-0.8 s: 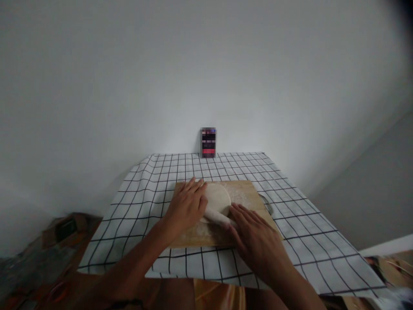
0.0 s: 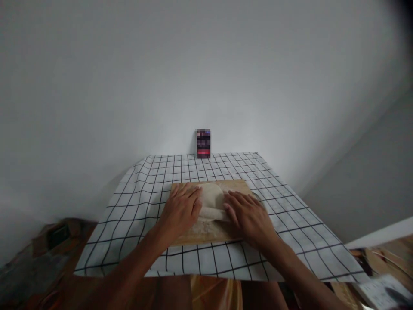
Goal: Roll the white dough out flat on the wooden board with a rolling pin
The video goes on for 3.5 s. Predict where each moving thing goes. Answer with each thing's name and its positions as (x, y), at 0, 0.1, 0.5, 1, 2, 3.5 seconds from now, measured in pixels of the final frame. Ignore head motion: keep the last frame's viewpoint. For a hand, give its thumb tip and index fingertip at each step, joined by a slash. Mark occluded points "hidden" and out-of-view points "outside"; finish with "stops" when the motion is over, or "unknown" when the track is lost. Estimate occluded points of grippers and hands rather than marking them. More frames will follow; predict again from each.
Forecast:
pale wooden rolling pin: (212, 214) (212, 207) (212, 204) (211, 201) (209, 202) (203, 192)
left hand: (199, 199)/(203, 190) (200, 197)/(202, 189) (200, 195)/(199, 186) (196, 191)/(198, 186) (200, 200)/(197, 189) (187, 183)/(189, 185)
right hand: (226, 205)/(222, 198) (224, 192)/(220, 190) (222, 189)/(216, 186) (219, 184)/(214, 182) (211, 180)/(209, 183) (203, 169)/(208, 177)

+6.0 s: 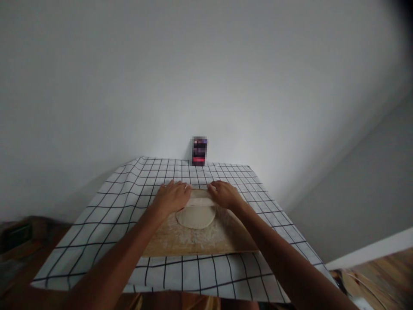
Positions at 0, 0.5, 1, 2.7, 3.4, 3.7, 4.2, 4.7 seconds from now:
pale wooden rolling pin: (199, 201) (200, 205) (198, 199) (196, 193) (197, 204) (196, 206) (200, 203) (200, 207)
right hand: (208, 184)/(210, 191) (208, 191)/(208, 196) (204, 182)/(205, 184) (201, 176)/(204, 180) (204, 194)/(207, 196) (206, 198)/(210, 198) (209, 188)/(209, 188) (213, 196)/(211, 195)

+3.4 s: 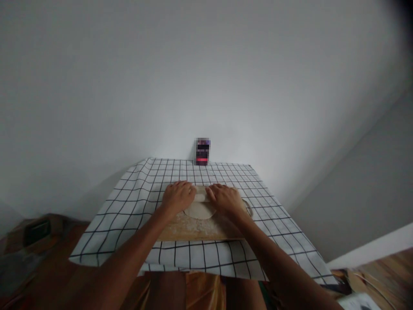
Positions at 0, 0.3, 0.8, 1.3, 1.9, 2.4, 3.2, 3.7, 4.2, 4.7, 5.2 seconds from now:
pale wooden rolling pin: (201, 198) (201, 200) (204, 198) (204, 201) (204, 198) (204, 208) (205, 199) (200, 190) (201, 191) (202, 208) (202, 192)
left hand: (191, 189)/(192, 189) (192, 192)/(191, 191) (191, 189)/(192, 189) (191, 191)/(192, 187) (191, 190)/(192, 188) (195, 197)/(194, 188) (196, 191)/(194, 185) (191, 180)/(187, 185) (191, 183)/(189, 184) (192, 207)/(195, 195) (192, 184)/(191, 183)
right hand: (207, 189)/(211, 191) (209, 193)/(213, 193) (212, 184)/(212, 184) (215, 191)/(214, 191) (213, 184)/(213, 188) (215, 207)/(216, 200) (215, 188)/(214, 191) (205, 173)/(206, 178) unknown

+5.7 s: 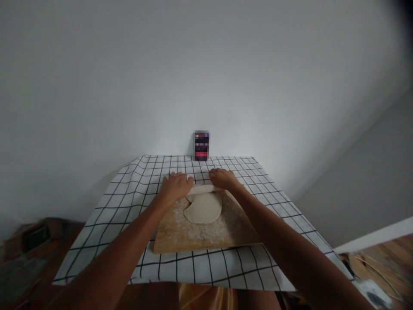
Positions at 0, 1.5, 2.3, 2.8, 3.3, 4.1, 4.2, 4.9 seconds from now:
pale wooden rolling pin: (202, 189) (207, 203) (207, 216) (206, 215) (210, 213) (212, 210) (211, 203) (216, 218)
left hand: (189, 183)/(189, 184) (204, 182)/(206, 183) (195, 196)/(198, 188) (195, 192)/(199, 185) (197, 191)/(201, 183) (199, 201)/(199, 189) (196, 194)/(194, 184) (203, 206)/(201, 192)
right hand: (212, 174)/(210, 178) (223, 204)/(229, 213) (216, 226)/(225, 229) (215, 222)/(225, 232) (218, 216)/(228, 227) (228, 193)/(232, 206) (223, 184)/(224, 190) (234, 207)/(226, 200)

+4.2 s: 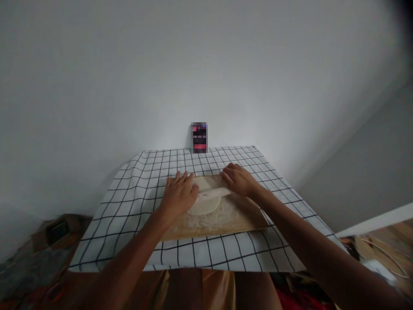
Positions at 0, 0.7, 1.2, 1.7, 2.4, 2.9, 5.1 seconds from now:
pale wooden rolling pin: (210, 194) (215, 207) (207, 190) (212, 195) (208, 191) (203, 186) (208, 205)
left hand: (195, 186)/(193, 176) (202, 197)/(200, 183) (196, 174)/(193, 176) (202, 185)/(197, 177) (199, 181)/(195, 183) (192, 169)/(190, 176) (202, 210)/(202, 191)
right hand: (222, 174)/(223, 180) (232, 196)/(225, 190) (213, 169)/(212, 175) (220, 179)/(217, 179) (215, 171)/(217, 178) (207, 165)/(212, 173) (219, 208)/(216, 192)

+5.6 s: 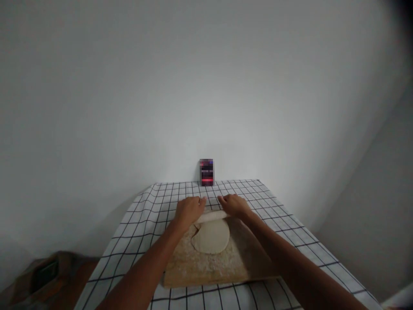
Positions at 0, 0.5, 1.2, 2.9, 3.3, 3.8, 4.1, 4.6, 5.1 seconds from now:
pale wooden rolling pin: (210, 216) (208, 215) (218, 228) (216, 224) (215, 234) (214, 215) (213, 215) (217, 228) (215, 239)
left hand: (205, 198)/(199, 207) (199, 199)/(197, 205) (206, 225)/(207, 217) (210, 216)/(207, 214) (212, 240)/(208, 220) (208, 199)/(205, 200) unknown
right hand: (218, 196)/(223, 207) (217, 197)/(220, 203) (230, 224)/(228, 219) (227, 214)/(226, 216) (231, 227)/(226, 222) (222, 196)/(225, 204) (223, 198)/(225, 206) (227, 225)/(227, 221) (222, 242)/(235, 236)

